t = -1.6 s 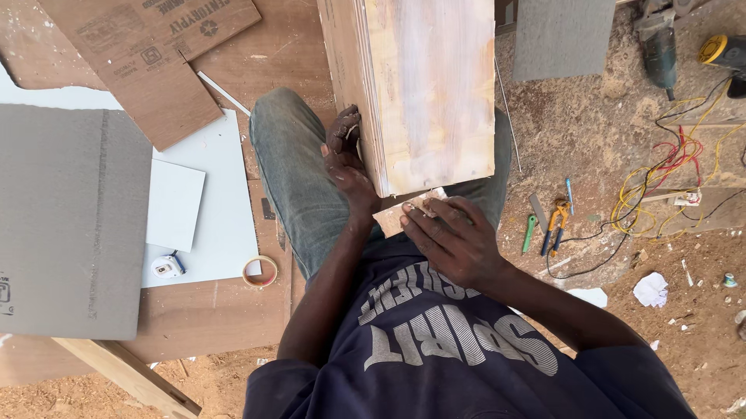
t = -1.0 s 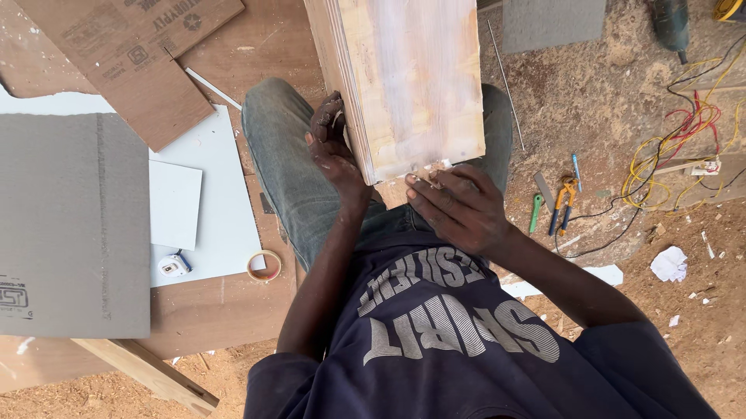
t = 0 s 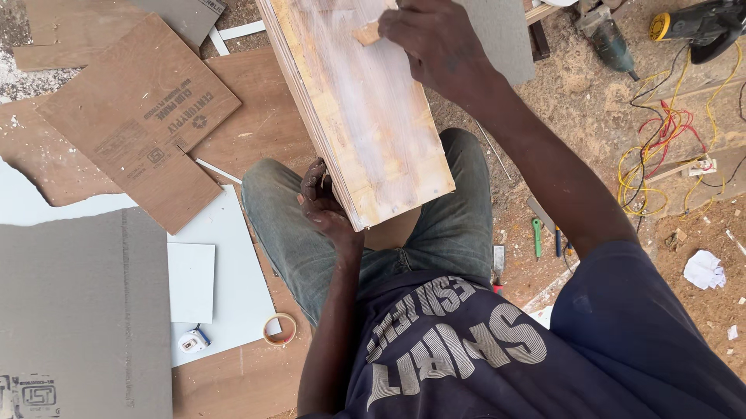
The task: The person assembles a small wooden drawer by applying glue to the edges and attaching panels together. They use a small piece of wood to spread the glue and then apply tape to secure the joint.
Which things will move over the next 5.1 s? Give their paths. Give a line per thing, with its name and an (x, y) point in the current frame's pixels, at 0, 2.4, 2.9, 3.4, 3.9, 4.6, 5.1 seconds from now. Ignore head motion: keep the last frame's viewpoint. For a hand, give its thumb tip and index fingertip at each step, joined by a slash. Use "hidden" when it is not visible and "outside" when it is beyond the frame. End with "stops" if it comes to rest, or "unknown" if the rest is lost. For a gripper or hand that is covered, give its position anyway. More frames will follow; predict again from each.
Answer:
plywood drawer box: (353, 93) (340, 57) (336, 54) (354, 69) (335, 83) (373, 25) (373, 25)
rectangular white laminate panel with grey back: (499, 35) (499, 35) (499, 35) (499, 35) outside (489, 10) outside
left hand: (299, 197)/(322, 168) (296, 196)/(321, 160) (292, 189)/(317, 162) (299, 192)/(328, 166) (286, 207)/(313, 184) (417, 163)/(396, 93) (500, 162)/(521, 146)

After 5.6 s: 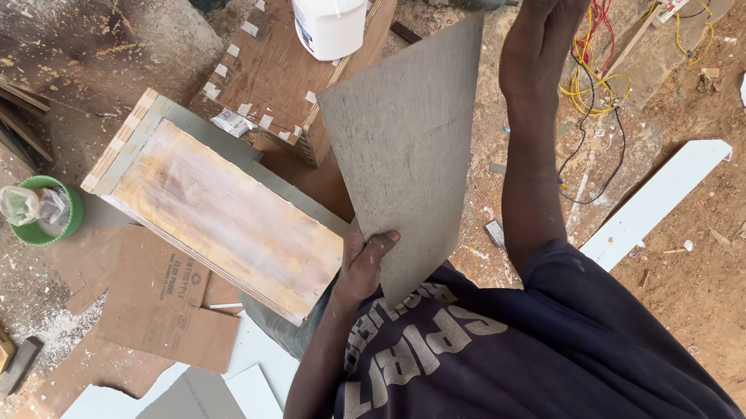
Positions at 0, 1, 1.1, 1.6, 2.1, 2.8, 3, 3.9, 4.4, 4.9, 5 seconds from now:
rectangular white laminate panel with grey back: (406, 157) (307, 230) (288, 240) (274, 236) (278, 224) (265, 219) (266, 222) (265, 215) (268, 216) (281, 222) (279, 222)
left hand: (393, 240)/(402, 215) (303, 216)/(275, 193) (307, 228)/(292, 195) (242, 256)/(211, 249) (250, 240)/(208, 240) (253, 240)/(204, 243) (254, 241)/(203, 245) (251, 237)/(208, 239) (253, 237)/(211, 238) (254, 239)/(222, 237) (271, 256)/(240, 251)
right hand: outside (345, 227)/(318, 182) (315, 228)/(297, 173) (291, 171)/(282, 142) (287, 166)/(279, 144) (285, 168)/(282, 151) (284, 168)/(281, 151) (284, 165)/(277, 140) (281, 166)/(276, 141) (288, 171)/(281, 138) (307, 186)/(302, 149)

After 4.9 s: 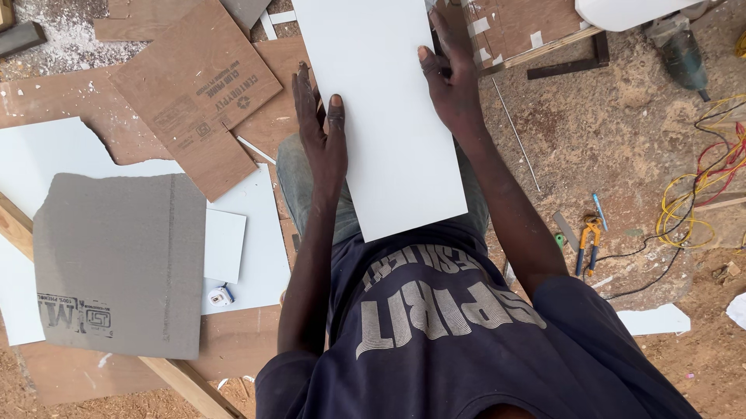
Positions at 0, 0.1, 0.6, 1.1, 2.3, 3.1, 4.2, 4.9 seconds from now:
plywood drawer box: hidden hidden hidden hidden hidden (456, 9) (393, 69) (435, 4)
rectangular white laminate panel with grey back: (380, 102) (381, 102) (381, 114) (376, 107) (365, 87) (377, 76) (357, 84) (367, 80)
left hand: (336, 98)/(301, 71) (342, 128)/(310, 99) (368, 224)/(363, 190) (351, 208)/(369, 187) (351, 177)/(338, 159) (358, 148)/(340, 129) (357, 144)/(335, 127) (351, 110)/(318, 88)
right hand: (419, 56)/(435, 15) (425, 87)/(446, 45) (447, 165)/(452, 150) (450, 190)/(436, 178) (442, 149)/(446, 135) (443, 136)/(449, 122) (401, 119)/(413, 111) (431, 79)/(425, 76)

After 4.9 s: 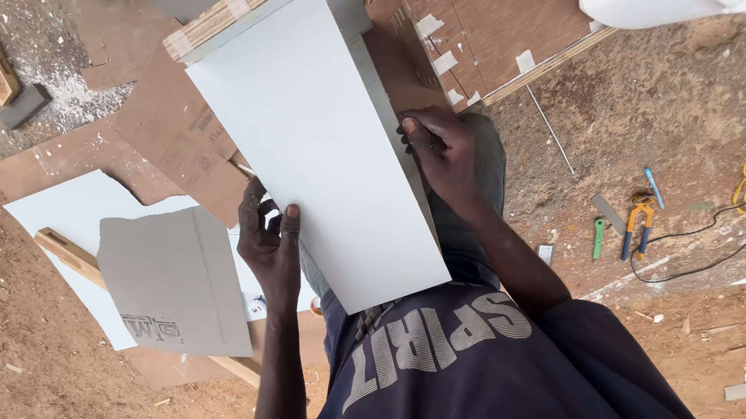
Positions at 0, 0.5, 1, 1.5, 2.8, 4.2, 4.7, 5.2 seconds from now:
plywood drawer box: (344, 134) (324, 172) (316, 183) (313, 185) (356, 149) (321, 158) (302, 176) (240, 207)
rectangular white laminate panel with grey back: (317, 157) (326, 194) (325, 201) (311, 206) (315, 192) (341, 164) (299, 182) (214, 217)
left hand: (298, 206)/(262, 178) (283, 189)/(250, 162) (283, 196)/(250, 167) (278, 211)/(247, 179) (324, 283)/(312, 261) (380, 234)/(319, 216) (326, 249)/(269, 216) (203, 267)/(179, 250)
right hand: (403, 126)/(397, 119) (356, 118)/(367, 87) (363, 116)/(371, 97) (357, 125)/(368, 100) (397, 257)/(411, 247) (412, 166)/(395, 145) (361, 192)/(353, 176) (239, 266)/(237, 250)

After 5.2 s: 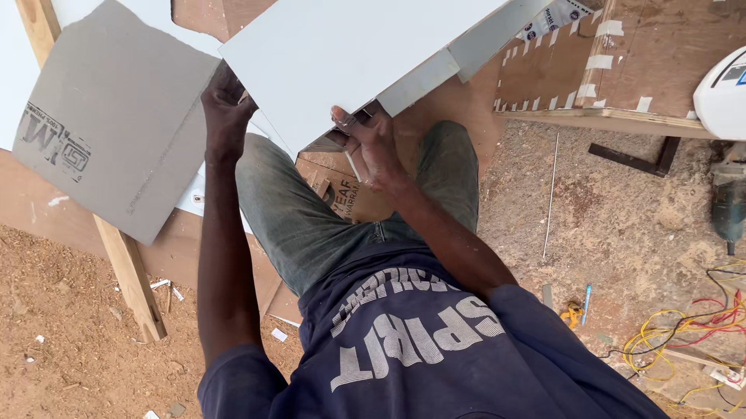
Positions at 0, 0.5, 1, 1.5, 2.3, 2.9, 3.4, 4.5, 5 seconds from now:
rectangular white laminate panel with grey back: (356, 52) (367, 37) stops
roll of masking tape: (270, 232) (270, 232) (270, 232) (270, 232) (270, 232) (270, 232) (270, 232) (284, 216) (302, 223)
left hand: (269, 97)/(257, 65) (295, 160)/(247, 125) (310, 138)/(305, 109) (319, 140)/(310, 114) (318, 141)/(301, 114) (375, 108)/(345, 35) (337, 163)/(317, 139) (270, 203)/(286, 205) (307, 233)/(304, 229)
right hand: (338, 112)/(341, 99) (426, 113)/(432, 105) (522, 3)/outside (540, 1)/outside (522, 11)/(523, 3) (490, 23)/(513, 11) (558, 13)/(561, 15) (595, 103)/(591, 104) (475, 175)/(477, 171)

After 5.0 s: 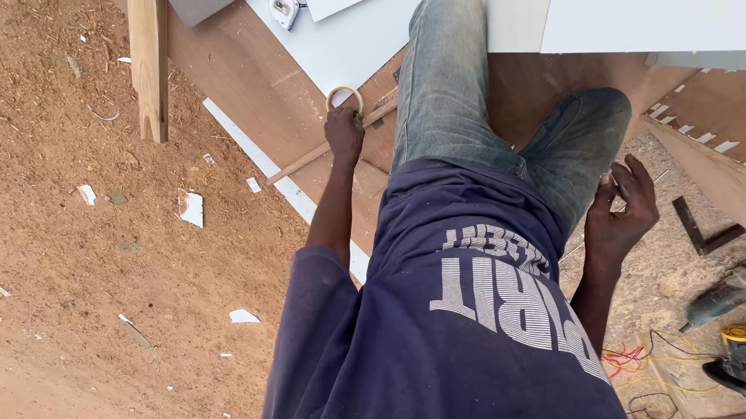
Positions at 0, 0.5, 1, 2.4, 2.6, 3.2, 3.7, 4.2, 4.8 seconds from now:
roll of masking tape: (344, 101) (484, 146) (562, 164) (632, 201) (629, 169) (639, 188) (627, 225) (617, 225) (629, 221)
left hand: (355, 117)/(354, 111) (450, 179)/(467, 165) (570, 153)/(593, 117) (596, 233)/(622, 198) (602, 217)/(611, 183) (612, 171)/(590, 161) (609, 236)/(649, 207) (594, 216)/(611, 198) (594, 201)/(598, 183)
right hand: (606, 173)/(606, 169) (508, 184)/(514, 152) (548, 213)/(574, 195) (658, 194)/(702, 167) (645, 208)/(706, 191) (625, 217)/(634, 192) (634, 231)/(654, 206) (623, 221)/(643, 197) (636, 220)/(665, 204)

